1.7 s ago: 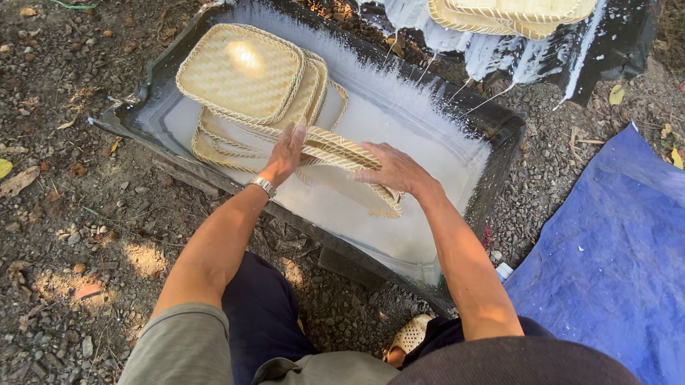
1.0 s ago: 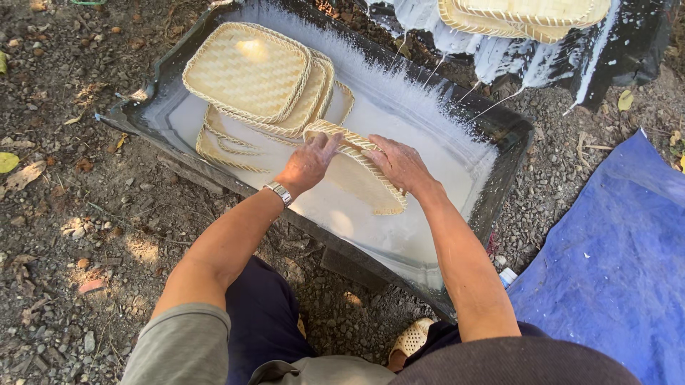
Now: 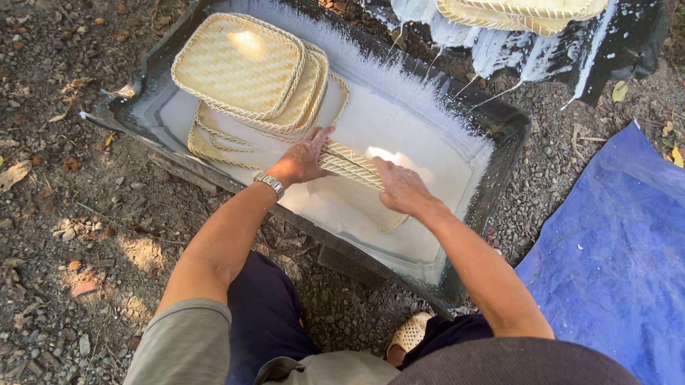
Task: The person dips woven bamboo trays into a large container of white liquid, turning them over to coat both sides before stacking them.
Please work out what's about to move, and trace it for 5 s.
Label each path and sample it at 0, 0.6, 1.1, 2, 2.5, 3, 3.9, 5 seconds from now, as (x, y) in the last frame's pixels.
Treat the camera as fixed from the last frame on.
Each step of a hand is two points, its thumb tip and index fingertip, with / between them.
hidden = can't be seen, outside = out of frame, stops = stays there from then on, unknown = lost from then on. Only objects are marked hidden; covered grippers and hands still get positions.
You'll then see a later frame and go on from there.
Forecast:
bunch of woven bamboo trays: (355, 176) (376, 185) (363, 177) (425, 140) (510, 29) outside outside outside
bunch of woven bamboo trays: (240, 66) (240, 66) (240, 66) (240, 66) (240, 66) (240, 66) (230, 58) (408, 152)
left hand: (338, 176)/(332, 122) (344, 192)/(341, 149) (342, 188)/(348, 153) (343, 153)/(327, 106) (329, 183)/(326, 150) (325, 179)/(321, 151) (230, 92)/(224, 116) (369, 160)/(371, 131)
right hand: (384, 193)/(375, 159) (439, 176)/(416, 170) (378, 212)/(380, 145) (479, 141)/(490, 116) unknown

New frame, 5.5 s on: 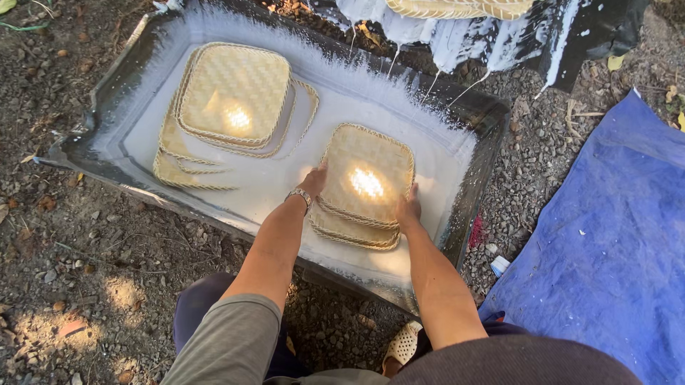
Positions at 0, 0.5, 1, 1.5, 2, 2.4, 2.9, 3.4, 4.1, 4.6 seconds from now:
bunch of woven bamboo trays: (365, 182) (361, 189) (356, 180) (364, 177) (374, 187) (391, 162) (381, 158) (360, 153) outside outside
bunch of woven bamboo trays: (233, 96) (233, 96) (233, 96) (233, 96) (233, 96) (233, 96) (233, 96) (233, 96) (233, 96) (203, 106)
left hand: (325, 169)/(319, 166) (325, 174)/(324, 171) (312, 175)/(312, 160) (328, 181)/(320, 185) (320, 208)/(326, 196) (351, 190)/(353, 193) (317, 175)/(312, 175) (300, 182)/(303, 172) (302, 172)/(292, 164) (230, 138)/(202, 145)
right hand: (403, 191)/(411, 182) (395, 200)/(401, 185) (392, 185)/(413, 176) (396, 203)/(394, 203) (400, 187)/(403, 186) (416, 159)/(428, 157) (414, 164)/(418, 145) (400, 161)/(399, 137) outside (304, 171)/(316, 149)

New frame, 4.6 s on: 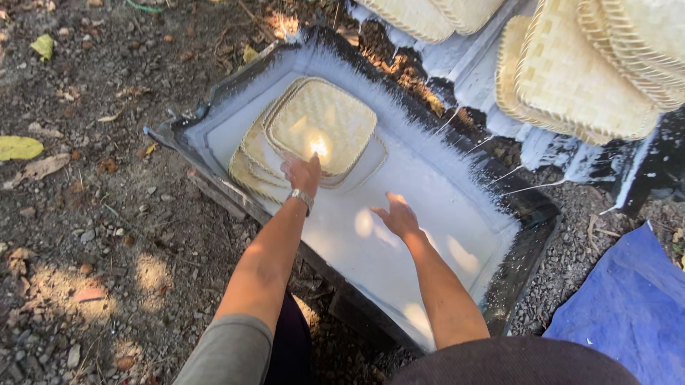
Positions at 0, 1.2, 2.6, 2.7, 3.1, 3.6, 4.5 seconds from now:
bunch of woven bamboo trays: (320, 128) (328, 132) (344, 167) (353, 173) (402, 205) (417, 228) (400, 243)
left hand: (316, 158)/(286, 155) (302, 138)/(263, 139) (312, 152)/(300, 150) (321, 156)/(312, 150) (383, 191)/(371, 162) (403, 216)/(396, 194) (381, 225)/(375, 212)
right hand: (374, 208)/(388, 192) (351, 156)/(358, 152) (370, 203)/(366, 199) (374, 212)/(369, 207) (430, 238)/(418, 236) (452, 249)/(435, 243) (443, 263)/(446, 266)

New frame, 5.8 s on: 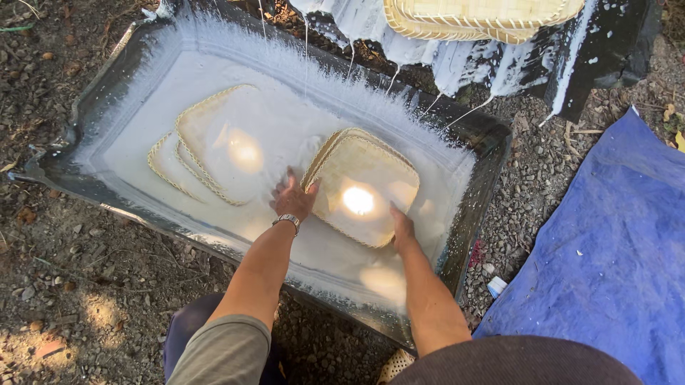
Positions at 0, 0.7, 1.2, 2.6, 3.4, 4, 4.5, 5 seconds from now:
bunch of woven bamboo trays: (361, 188) (356, 195) (347, 190) (363, 181) (346, 171) (339, 212) (341, 219) (313, 208)
left hand: (316, 185)/(289, 172) (317, 190)/(312, 197) (310, 186)/(289, 189) (303, 168)/(296, 163) (285, 151)/(310, 152) (298, 158)/(314, 162) (331, 178)/(336, 176) (295, 179)/(307, 170)
right hand: (392, 206)/(386, 204) (386, 186)/(388, 192) (375, 203)/(369, 201) (380, 222)/(406, 213) (383, 192)/(402, 180) (362, 273)/(373, 226) (335, 237)/(351, 201) (313, 260)/(342, 186)

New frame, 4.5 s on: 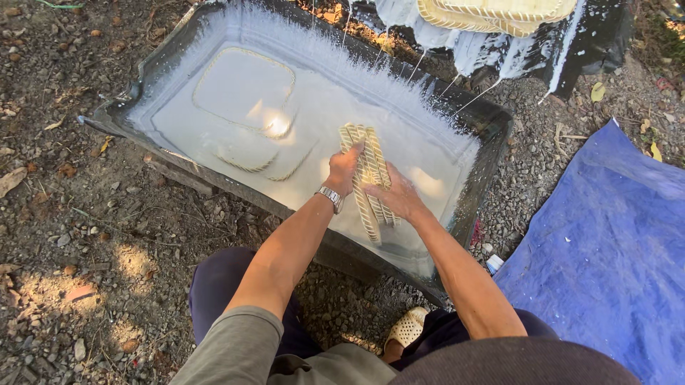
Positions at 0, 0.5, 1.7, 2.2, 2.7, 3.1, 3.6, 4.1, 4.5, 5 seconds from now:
bunch of woven bamboo trays: (367, 180) (352, 152) outside hidden hidden hidden hidden hidden hidden hidden
bunch of woven bamboo trays: (248, 107) (248, 107) (248, 107) (248, 107) (245, 113) (255, 134) (252, 132) (267, 122) (263, 129) (268, 126)
single woven bamboo tray: hidden hidden hidden hidden hidden (386, 159) (344, 160) (353, 178) (292, 112) (298, 141)
left hand: (361, 143)/(363, 144) (340, 126)/(348, 123) outside (266, 125)/(227, 113) (273, 165)/(268, 142) (274, 146)/(258, 147) (249, 148)/(200, 126) (256, 139)/(209, 150) (262, 140)/(224, 153) (252, 120)/(244, 140)
right hand: (365, 188)/(378, 162) (350, 197)/(378, 137) outside (373, 226)/(379, 209) (360, 219)/(372, 211) (312, 173)/(332, 166) (319, 193)/(319, 181) (329, 175)/(331, 171) (284, 147)/(284, 133) (316, 160)/(330, 156)

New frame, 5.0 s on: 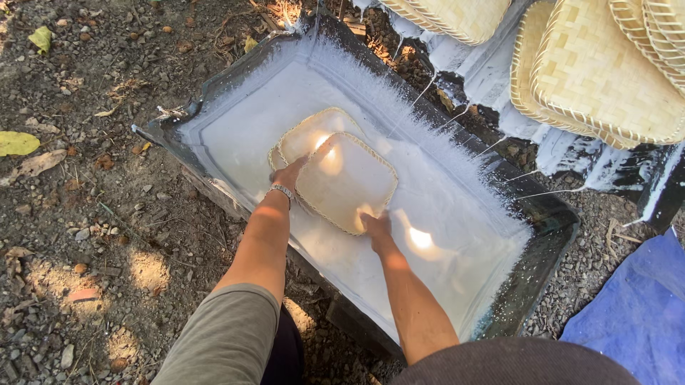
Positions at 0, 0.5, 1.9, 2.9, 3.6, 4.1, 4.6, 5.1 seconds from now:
bunch of woven bamboo trays: (316, 158) (335, 163) (367, 192) (431, 245) (476, 208) (670, 67) hidden hidden
single woven bamboo tray: (346, 184) (344, 170) (366, 203) (411, 231) (450, 185) (610, 39) hidden hidden
left hand: (304, 154)/(289, 168) (313, 163)/(295, 153) (348, 186)/(338, 152) (413, 278)/(429, 237) (481, 247)/(480, 219) outside outside outside
right hand: (361, 209)/(374, 204) (351, 212)/(360, 204) (385, 183)/(390, 161) (456, 230)/(456, 218) (508, 232)/(510, 222) (679, 180)/(651, 162) outside outside

